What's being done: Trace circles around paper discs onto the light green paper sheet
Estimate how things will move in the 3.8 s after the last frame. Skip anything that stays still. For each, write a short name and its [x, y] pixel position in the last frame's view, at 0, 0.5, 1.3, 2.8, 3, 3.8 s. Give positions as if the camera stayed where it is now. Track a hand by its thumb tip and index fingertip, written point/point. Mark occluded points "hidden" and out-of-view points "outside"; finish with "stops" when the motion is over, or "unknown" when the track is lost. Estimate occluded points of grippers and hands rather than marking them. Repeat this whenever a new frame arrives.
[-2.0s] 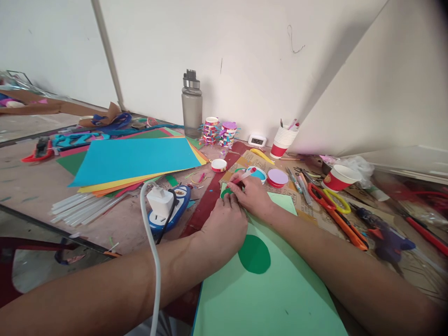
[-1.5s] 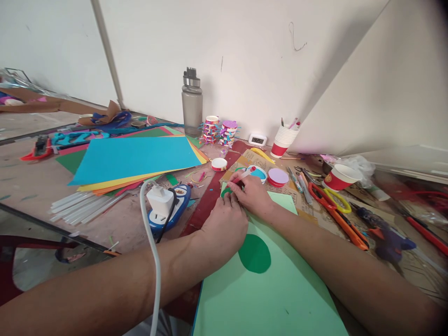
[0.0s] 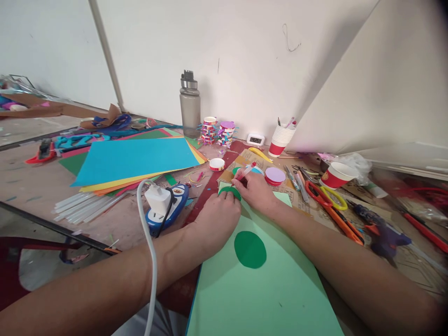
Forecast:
red and white pen: [244, 174] [245, 173] [249, 176] [254, 188] [253, 188] [253, 185]
left hand: [227, 209]/[232, 206] [221, 202]/[230, 205] [226, 198]/[230, 206] [221, 200]/[231, 204] unknown
right hand: [234, 180]/[233, 183] [236, 181]/[235, 183] [240, 184]/[240, 187] [242, 196]/[245, 201] [241, 198]/[244, 204] [237, 196]/[239, 202]

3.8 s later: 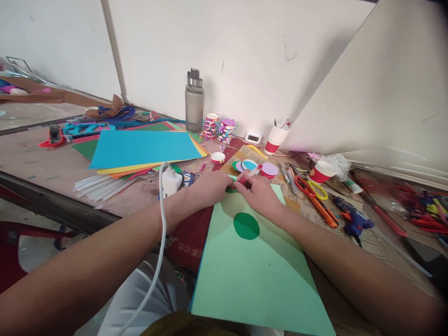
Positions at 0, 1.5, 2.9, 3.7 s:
green paper disc: [231, 188] [224, 181] [230, 185] [230, 186]
red and white pen: [250, 175] [234, 167] [256, 179] [250, 180]
left hand: [222, 188]/[226, 191] [248, 215]/[232, 193] [226, 180]/[226, 184] [227, 180]/[221, 184]
right hand: [236, 183]/[237, 189] [224, 173]/[225, 176] [242, 183]/[240, 186] [238, 183]/[237, 186]

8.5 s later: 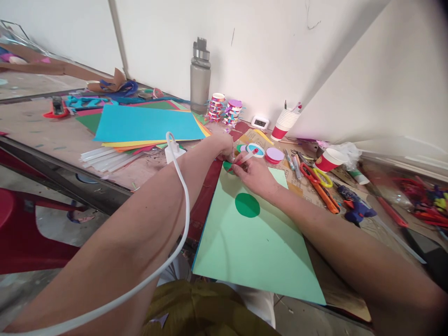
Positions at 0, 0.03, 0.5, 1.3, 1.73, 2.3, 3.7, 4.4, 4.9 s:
red and white pen: [246, 157] [246, 157] [253, 159] [258, 159] [257, 160] [258, 159] [238, 147] stops
left hand: [232, 166]/[230, 162] [232, 166]/[230, 162] [233, 167]/[229, 161] [234, 167]/[228, 162] [234, 164]/[230, 162] [233, 158]/[235, 160] [234, 184]/[237, 184] [234, 185]/[237, 182] [234, 184]/[237, 179]
right hand: [234, 166]/[233, 168] [235, 166]/[234, 168] [240, 168]/[240, 172] [247, 166]/[247, 171] [244, 163]/[244, 169] [244, 164]/[244, 166] [227, 156]/[227, 159] stops

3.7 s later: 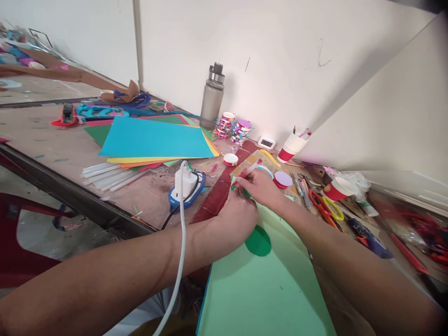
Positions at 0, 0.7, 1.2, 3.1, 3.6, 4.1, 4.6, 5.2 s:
green paper disc: [243, 191] [241, 191] [241, 192] [251, 193] [251, 192] [258, 194] [276, 215] [300, 226]
red and white pen: [249, 171] [247, 171] [247, 171] [320, 195] [328, 190] [336, 187] [321, 189] [340, 184]
left hand: [242, 209]/[244, 208] [242, 210]/[245, 206] [243, 209]/[245, 202] [243, 191]/[244, 195] [248, 184]/[247, 183] [270, 233]/[264, 227] [270, 226]/[268, 218] [299, 249]/[290, 229]
right hand: [238, 179]/[237, 182] [236, 180]/[236, 183] [235, 179]/[235, 183] [297, 189]/[290, 185] [310, 187]/[301, 183] [317, 184]/[308, 181] [306, 187]/[296, 183] [320, 181]/[310, 179]

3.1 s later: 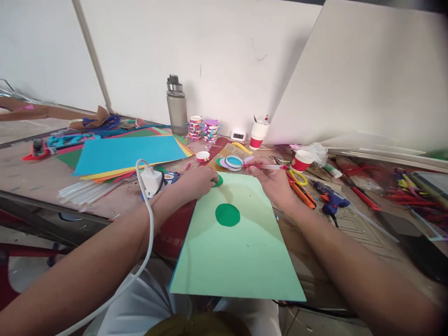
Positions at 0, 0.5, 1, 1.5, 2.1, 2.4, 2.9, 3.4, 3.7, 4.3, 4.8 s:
green paper disc: [218, 181] [217, 180] [219, 179] [239, 194] [261, 198] [261, 200] [264, 199] [258, 200] [263, 201] stops
red and white pen: [269, 167] [275, 162] [279, 157] [270, 162] [281, 154] [275, 160] [280, 166] [279, 168] [280, 168] [279, 166] [288, 157]
left hand: [213, 182]/[217, 186] [215, 174]/[218, 174] [234, 208]/[233, 206] [237, 204]/[239, 199] [265, 217]/[260, 204] [270, 226]/[259, 212] [259, 208]/[259, 209] [255, 206]/[255, 210] [256, 208]/[259, 209] stops
right hand: [250, 167]/[247, 166] [260, 163]/[254, 162] [264, 159]/[258, 158] [257, 164]/[251, 163] [265, 156]/[259, 157] [259, 163]/[253, 162] [263, 167]/[258, 167] [262, 169]/[258, 170] [263, 168]/[259, 170] [265, 166]/[260, 168] [273, 160]/[269, 170]

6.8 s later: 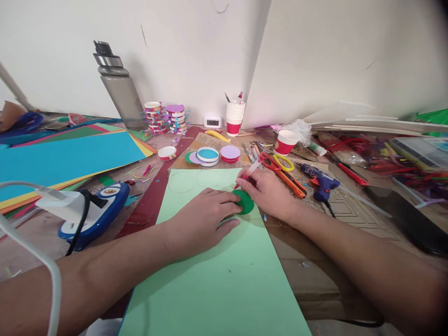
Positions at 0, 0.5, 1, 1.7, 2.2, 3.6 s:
right hand: [237, 181]/[240, 188] [237, 181]/[239, 187] [239, 180]/[241, 186] [244, 178]/[245, 185] [249, 178]/[250, 185] [250, 180]/[251, 187]

